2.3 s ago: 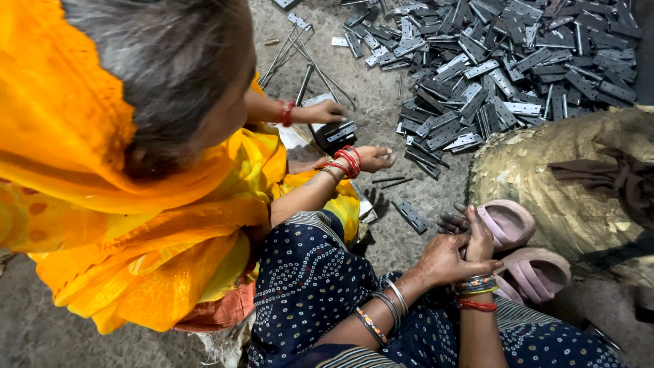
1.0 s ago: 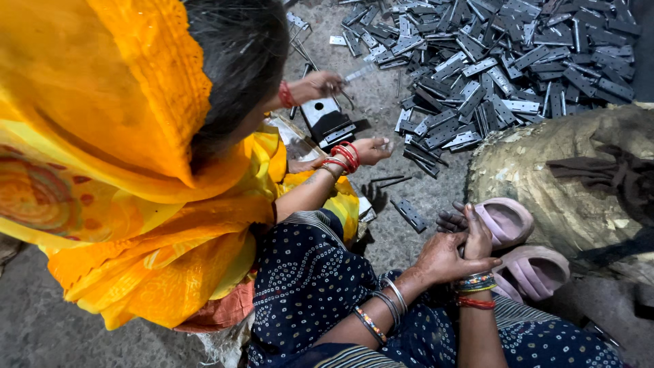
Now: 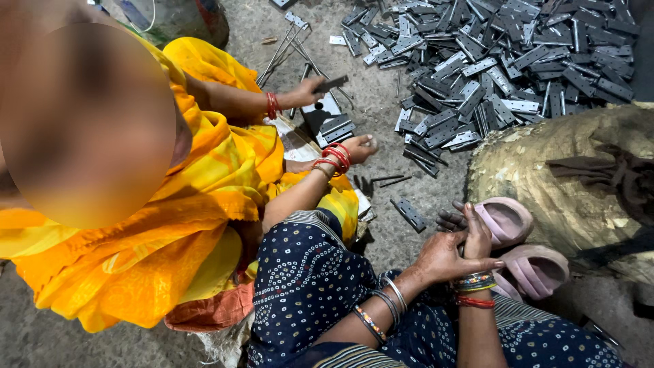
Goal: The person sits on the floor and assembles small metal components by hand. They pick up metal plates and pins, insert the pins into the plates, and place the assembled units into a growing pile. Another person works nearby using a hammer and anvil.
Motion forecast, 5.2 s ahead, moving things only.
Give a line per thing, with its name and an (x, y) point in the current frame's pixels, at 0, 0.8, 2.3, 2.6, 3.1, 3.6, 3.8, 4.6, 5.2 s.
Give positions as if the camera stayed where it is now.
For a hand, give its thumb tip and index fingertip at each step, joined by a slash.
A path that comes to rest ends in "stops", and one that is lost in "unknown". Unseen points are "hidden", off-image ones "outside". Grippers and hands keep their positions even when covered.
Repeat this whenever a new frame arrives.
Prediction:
left hand: (494, 270)/(472, 245) (492, 267)/(469, 248) (404, 182)/(383, 175) (408, 185)/(390, 176) (454, 205)/(459, 191) (400, 192)/(390, 179) (408, 189)/(404, 176) (481, 249)/(475, 238) (458, 259)/(452, 259)
right hand: (472, 206)/(455, 204) (470, 207)/(453, 205) (470, 178)/(441, 172) (467, 178)/(438, 173) (499, 178)/(471, 172) (582, 207)/(556, 193) (597, 208)/(581, 198) (515, 221)/(520, 172) (568, 298)/(584, 240)

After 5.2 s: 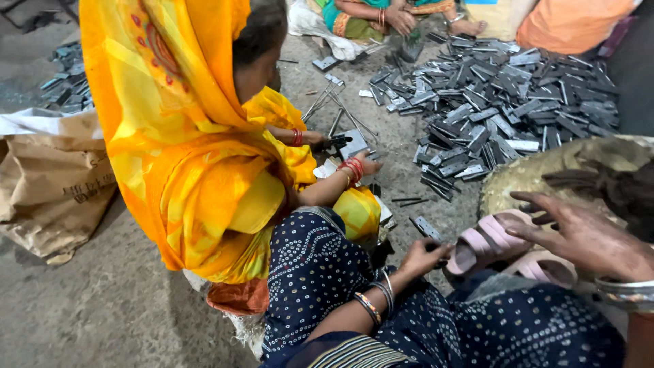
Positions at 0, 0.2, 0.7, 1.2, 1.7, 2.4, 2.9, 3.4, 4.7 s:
left hand: (449, 246)/(446, 250) (448, 245)/(449, 252) (484, 245)/(489, 254) (478, 224)/(481, 228) (442, 215)/(445, 220) (423, 214)/(426, 219) (414, 211)/(416, 216) stops
right hand: (515, 232)/(525, 198) (509, 244)/(515, 208) (500, 235)/(503, 199) (488, 161)/(497, 141) (449, 209)/(453, 198) (450, 193)/(435, 182) (446, 197)/(441, 194) (438, 188)/(432, 182) (425, 217)/(426, 210)

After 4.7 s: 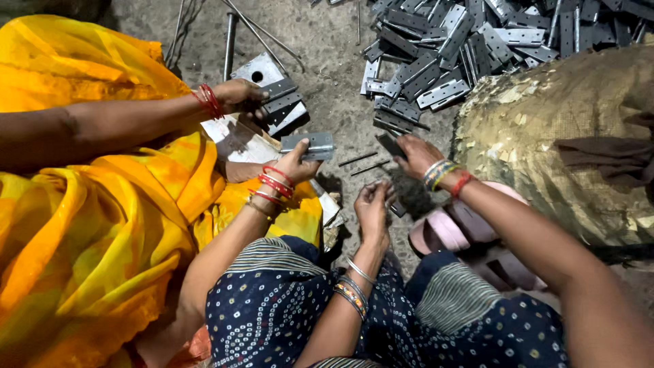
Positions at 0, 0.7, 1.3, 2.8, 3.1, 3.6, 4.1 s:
grey metal hinge: (391, 146) (402, 174) (411, 174) (377, 190) (374, 195) (370, 199) (358, 194)
grey metal hinge with pin: (391, 125) (391, 125) (391, 125) (388, 128) (384, 124) (378, 123) (384, 160)
left hand: (382, 183)/(384, 181) (397, 173)/(401, 164) (394, 178)/(399, 173) (380, 184)/(375, 175) (373, 181)/(369, 178) (371, 186)/(368, 182) (370, 178)/(364, 180)
right hand: (400, 160)/(401, 147) (424, 185)/(414, 171) (431, 168)/(428, 171) (400, 124)/(406, 106) (400, 123)/(393, 106) (390, 134)/(387, 117) (390, 168)/(386, 150)

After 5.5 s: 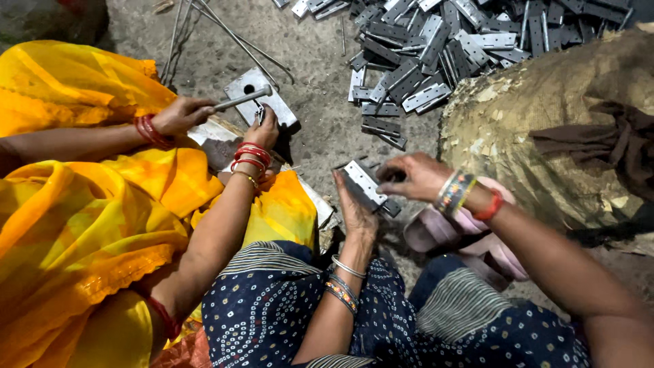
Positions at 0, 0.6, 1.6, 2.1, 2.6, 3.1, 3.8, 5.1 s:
dark metal hinge: (381, 127) (374, 120) (364, 165) (371, 175) (377, 175) (380, 176) (368, 177) (374, 178)
left hand: (333, 175)/(355, 166) (353, 174)/(359, 171) (362, 176)/(354, 173) (370, 176)/(361, 171) (375, 176)/(361, 169) (373, 178)/(359, 171) (370, 181)/(359, 174) (380, 186)/(369, 180)
right hand: (385, 188)/(385, 174) (385, 132)/(384, 122) (377, 176)/(375, 160) (389, 186)/(381, 177) (394, 182)/(388, 174) (398, 180)/(389, 174) (380, 191)/(384, 176) (388, 194)/(389, 180)

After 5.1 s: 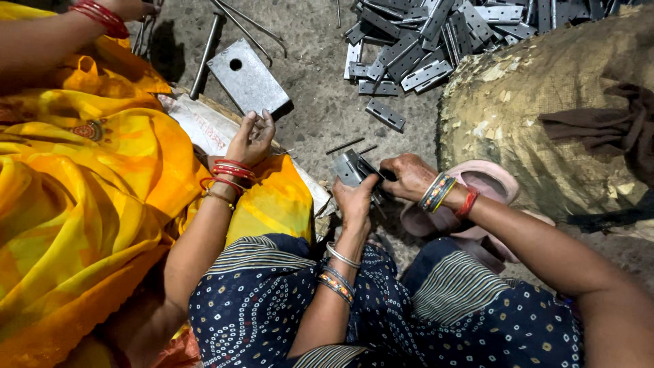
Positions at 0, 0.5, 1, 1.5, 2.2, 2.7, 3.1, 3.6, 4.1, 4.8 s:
dark grey folded metal hinge: (385, 114) (385, 114) (378, 115) (380, 120) (369, 118) (365, 121) (359, 72) (358, 92) (373, 137) (381, 150)
left hand: (375, 176)/(363, 169) (375, 174)/(364, 168) (362, 169)/(353, 167) (352, 168)/(349, 168) (348, 170)/(345, 168) (348, 170)/(348, 169) (349, 171)/(348, 168) (346, 166)/(347, 166) (361, 160)/(352, 162) (376, 170)/(367, 163)
right hand: (384, 185)/(385, 170) (385, 178)/(385, 173) (398, 133)/(396, 127) (388, 125)/(389, 109) (381, 122)/(376, 112) (378, 125)/(365, 108) (374, 90)/(365, 73) (377, 107)/(366, 87) (378, 150)/(378, 130) (385, 189)/(388, 165)

